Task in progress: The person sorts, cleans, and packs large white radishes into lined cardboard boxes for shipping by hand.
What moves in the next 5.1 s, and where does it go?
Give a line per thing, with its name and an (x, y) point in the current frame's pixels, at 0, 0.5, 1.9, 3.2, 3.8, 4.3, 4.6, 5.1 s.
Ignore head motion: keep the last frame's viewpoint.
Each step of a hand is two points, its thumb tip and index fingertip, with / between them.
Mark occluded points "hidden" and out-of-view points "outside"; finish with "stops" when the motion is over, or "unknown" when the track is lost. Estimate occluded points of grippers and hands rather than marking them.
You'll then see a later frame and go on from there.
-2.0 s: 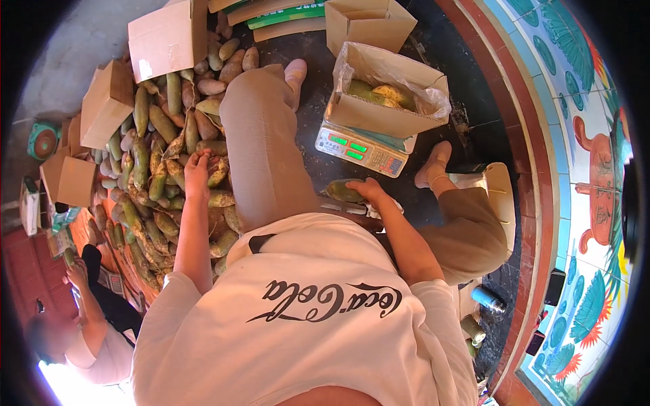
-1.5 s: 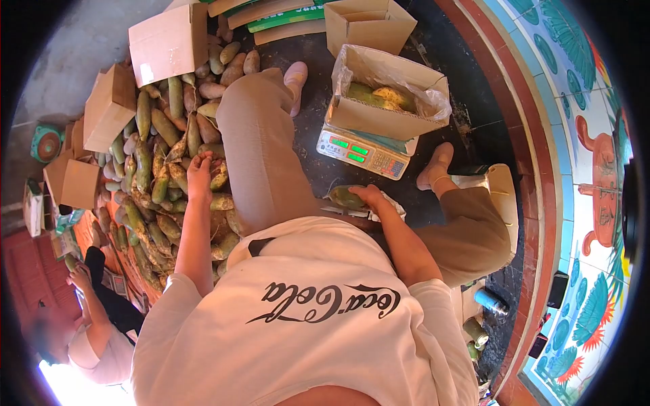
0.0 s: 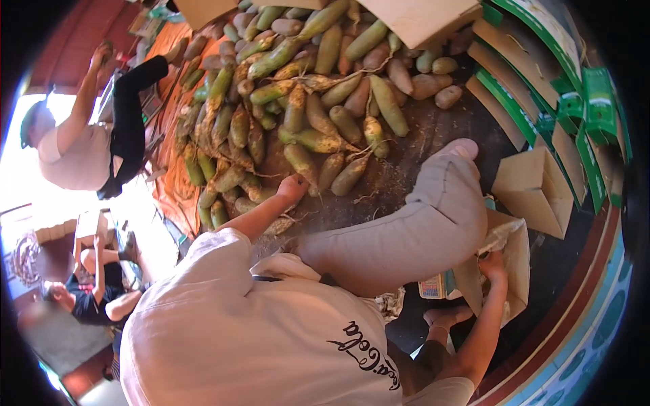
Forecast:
smooth pale green radish with a thin root: hidden hidden (505, 300) hidden (393, 236) stops
large green radish with a mottled yellow end: hidden hidden hidden hidden (374, 63) (498, 238) (468, 226) (454, 224)
left hand: (306, 184)/(303, 183) (257, 194)/(252, 188) (250, 135)/(228, 128) (257, 124)/(255, 128) outside/(296, 20) (516, 182)/(512, 185) (469, 171)/(468, 179) (470, 210)/(462, 179)
right hand: (470, 257)/(482, 238) (482, 254)/(492, 238) (515, 306)/(529, 300) (415, 273)/(424, 266) (433, 256)/(442, 244) (469, 258)/(518, 255) (450, 257)/(489, 246) (438, 246)/(461, 230)

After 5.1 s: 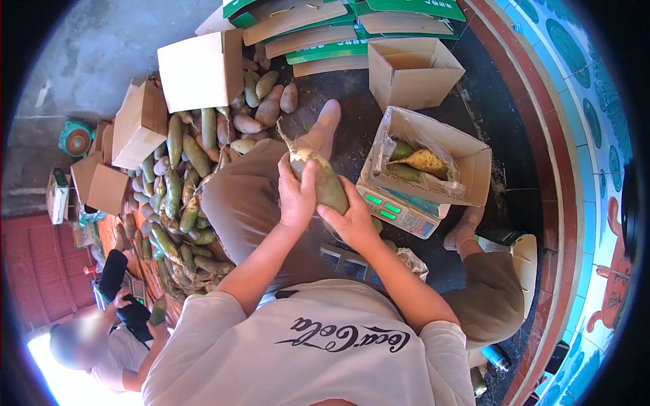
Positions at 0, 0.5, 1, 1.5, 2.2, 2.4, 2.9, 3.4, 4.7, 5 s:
small green radish with a yellowish end: (372, 246) (372, 246) (372, 246) (372, 246) (372, 246) (372, 246) (380, 263) (455, 265) (438, 171) (417, 153)
large green radish with a mottled yellow end: (320, 181) (333, 195) (413, 206) (413, 168) (416, 175) stops
left hand: (312, 163)/(293, 151) (309, 185)/(313, 180) (299, 179)/(298, 181) (316, 195)/(312, 188) (329, 189)/(324, 192) (331, 190)/(327, 192) (336, 196)/(331, 198) (334, 192)/(337, 197) (342, 190)/(339, 185) (344, 189)/(343, 184)
right hand: (322, 206)/(336, 177) (336, 223)/(351, 190) (425, 242)/(435, 194) (427, 187)/(422, 155) (408, 235)/(414, 234) (387, 251)/(390, 240) (391, 276)/(394, 260) (458, 291)/(464, 262) (442, 181)/(449, 162) (419, 159)/(426, 144)

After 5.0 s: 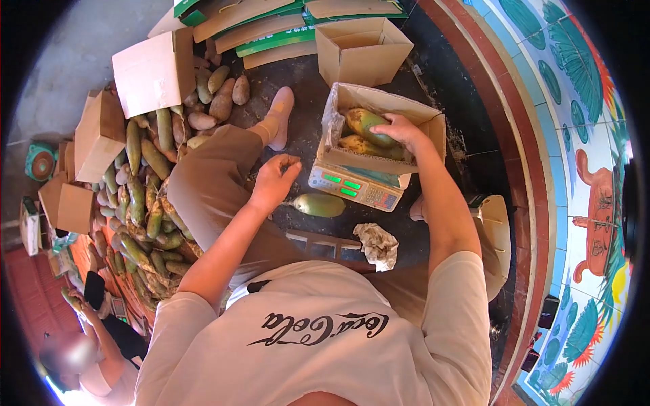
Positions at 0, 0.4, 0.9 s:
small green radish with a yellowish end: (370, 126) (355, 118) (354, 122)
right hand: (371, 130)/(378, 117) (359, 128)/(362, 108) (356, 124)/(361, 106)

